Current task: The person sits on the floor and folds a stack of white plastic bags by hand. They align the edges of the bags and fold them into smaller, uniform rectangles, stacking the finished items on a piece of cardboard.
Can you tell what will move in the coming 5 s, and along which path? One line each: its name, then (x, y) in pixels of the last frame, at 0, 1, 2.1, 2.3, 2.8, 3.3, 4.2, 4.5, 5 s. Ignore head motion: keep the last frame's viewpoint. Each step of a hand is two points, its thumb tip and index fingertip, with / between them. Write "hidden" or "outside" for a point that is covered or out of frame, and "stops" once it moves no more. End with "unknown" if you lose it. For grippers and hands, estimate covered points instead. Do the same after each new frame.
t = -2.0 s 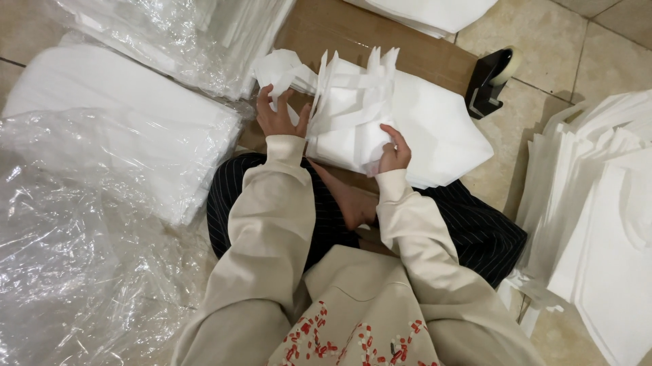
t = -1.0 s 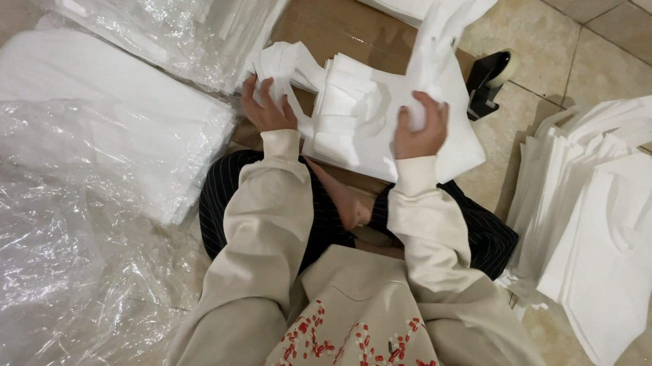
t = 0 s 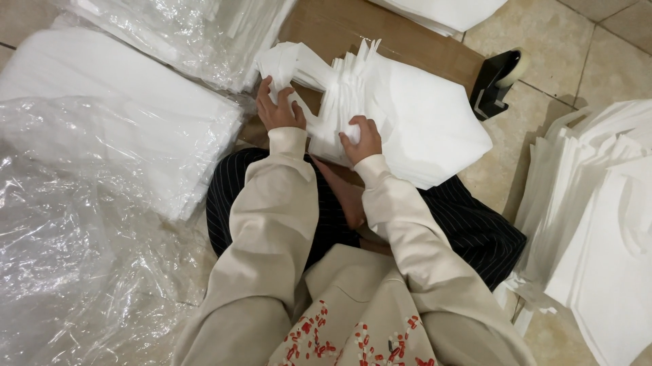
left hand: (292, 101)/(291, 92) (290, 93)/(285, 76) (336, 125)/(303, 84) (337, 131)/(310, 87) (301, 108)/(288, 86) (295, 99)/(284, 76) (290, 97)/(266, 79) (305, 96)/(272, 81) (336, 137)/(345, 126)
right hand: (342, 134)/(352, 124) (387, 132)/(377, 120) (417, 118)/(411, 104) (354, 119)/(355, 106) (324, 151)/(330, 125) (353, 146)/(343, 123) (412, 137)/(429, 109) (407, 141)/(425, 114) (419, 135)/(435, 101)

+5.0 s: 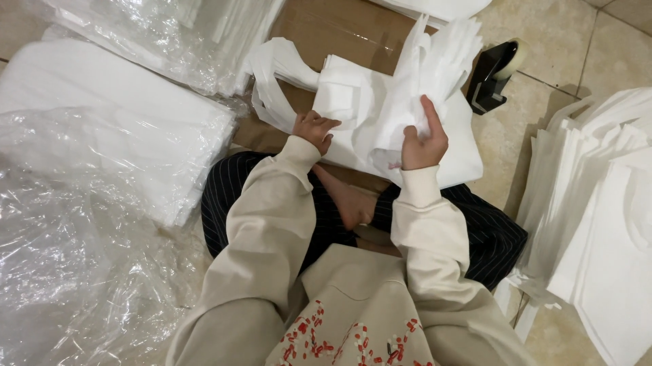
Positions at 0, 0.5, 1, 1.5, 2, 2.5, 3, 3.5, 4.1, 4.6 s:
left hand: (330, 136)/(338, 125) (313, 134)/(305, 133) (319, 131)/(327, 123) (289, 105)/(281, 92) (320, 119)/(319, 111) (315, 124)/(309, 107) (319, 127)/(314, 107) (302, 108)/(301, 98) (309, 129)/(302, 123) (332, 130)/(330, 117)
right hand: (410, 132)/(424, 97) (327, 145)/(325, 119) (331, 145)/(338, 117) (368, 144)/(380, 117) (394, 131)/(411, 108) (402, 126)/(423, 104) (412, 119)/(436, 93) (339, 131)/(338, 105) (335, 140)/(336, 117) (324, 157)/(343, 117)

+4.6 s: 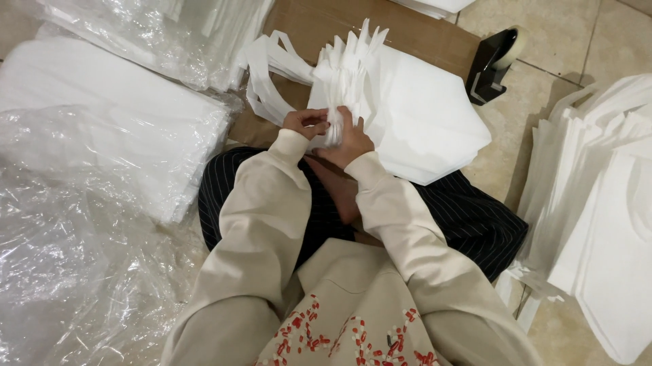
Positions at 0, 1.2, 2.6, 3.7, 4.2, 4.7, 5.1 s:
left hand: (329, 124)/(327, 111) (326, 126)/(327, 106) (317, 120)/(315, 113) (295, 97)/(274, 77) (310, 98)/(279, 71) (347, 140)/(353, 126) (353, 148)/(357, 123)
right hand: (320, 151)/(339, 110) (383, 122)/(400, 105) (329, 147)/(330, 110) (361, 131)/(371, 113) (362, 134)/(373, 116) (385, 113)/(405, 92) (381, 106)/(397, 86)

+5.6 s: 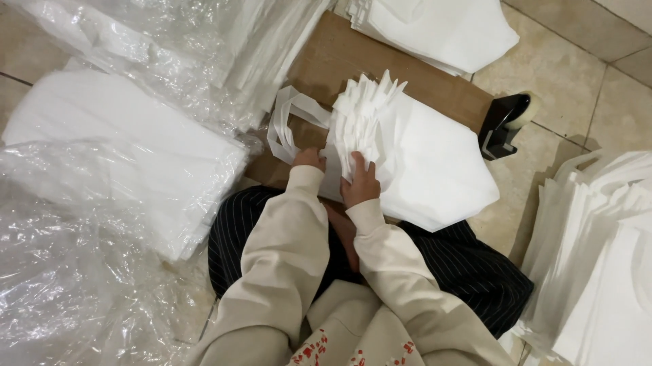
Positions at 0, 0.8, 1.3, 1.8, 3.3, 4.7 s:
left hand: (324, 159)/(318, 154) (307, 143)/(280, 126) (313, 146)/(313, 141) (342, 175)/(351, 165) (295, 147)/(263, 160) (340, 149)/(310, 129)
right hand: (345, 178)/(354, 153) (362, 177)/(371, 156) (380, 177)/(399, 165) (383, 173)/(397, 152) (390, 180)/(407, 170) (385, 198)/(389, 181)

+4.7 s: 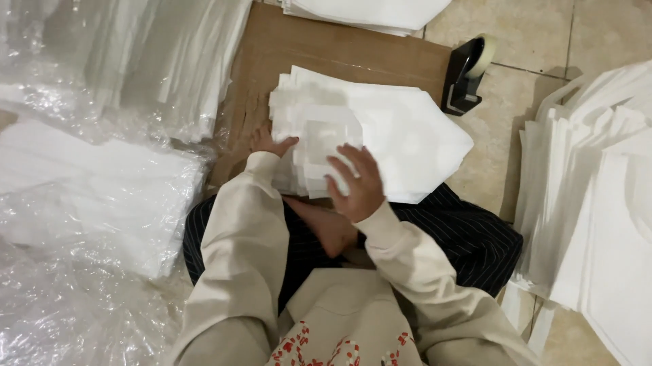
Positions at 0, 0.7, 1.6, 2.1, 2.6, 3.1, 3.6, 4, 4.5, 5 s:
stack of white bags: (367, 137) (366, 139) (381, 136) (364, 140) (358, 135) (361, 134) (355, 140) (353, 141) (357, 140) (359, 146)
left hand: (297, 136)/(267, 123) (301, 137)/(263, 116) (321, 126)/(291, 115) (294, 114)/(267, 94) (286, 110)/(265, 91) (295, 135)/(274, 118) (296, 125)/(276, 121) (289, 127)/(274, 131) (281, 122)/(236, 106) (339, 127)/(339, 94)
right hand: (329, 176)/(327, 158) (397, 142)/(423, 126) (458, 168)/(469, 154) (451, 165)/(472, 139) (450, 164)/(466, 152) (445, 153)/(459, 147) (427, 156)/(446, 151) (432, 151)/(449, 143) (434, 158)/(462, 154) (413, 144)/(436, 123)

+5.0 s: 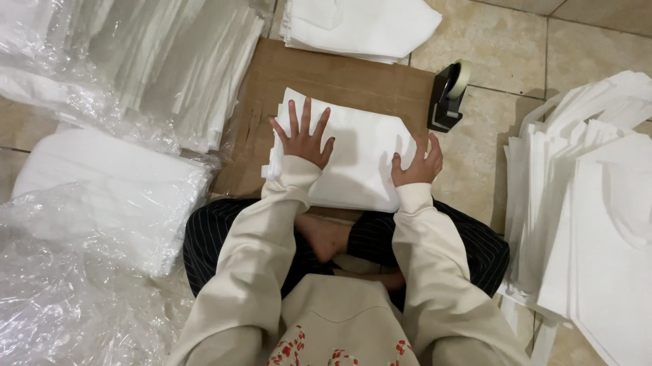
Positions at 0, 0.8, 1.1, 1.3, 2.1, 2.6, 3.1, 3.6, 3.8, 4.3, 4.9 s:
stack of white bags: (348, 155) (347, 154) (345, 153) (338, 158) (352, 155) (360, 156) (368, 114) (354, 102) (350, 147) (351, 124) outside
left hand: (330, 138)/(329, 108) (314, 148)/(305, 127) (301, 138)/(295, 108) (287, 143)/(252, 120) (293, 179)/(275, 177) (313, 170)/(290, 157) (326, 179)/(326, 177) (306, 150)/(288, 160) (316, 174)/(303, 193) (321, 136)/(288, 155) outside/(293, 11)
right hand: (399, 154)/(418, 134) (380, 163)/(397, 144) (382, 162)/(405, 144) (391, 174)/(414, 148) (311, 215)/(308, 174) (313, 202)/(326, 168) (360, 144)/(384, 131) (388, 156)/(381, 149) (371, 180)/(369, 187) (394, 155)/(387, 174) (392, 37)/(383, 47)

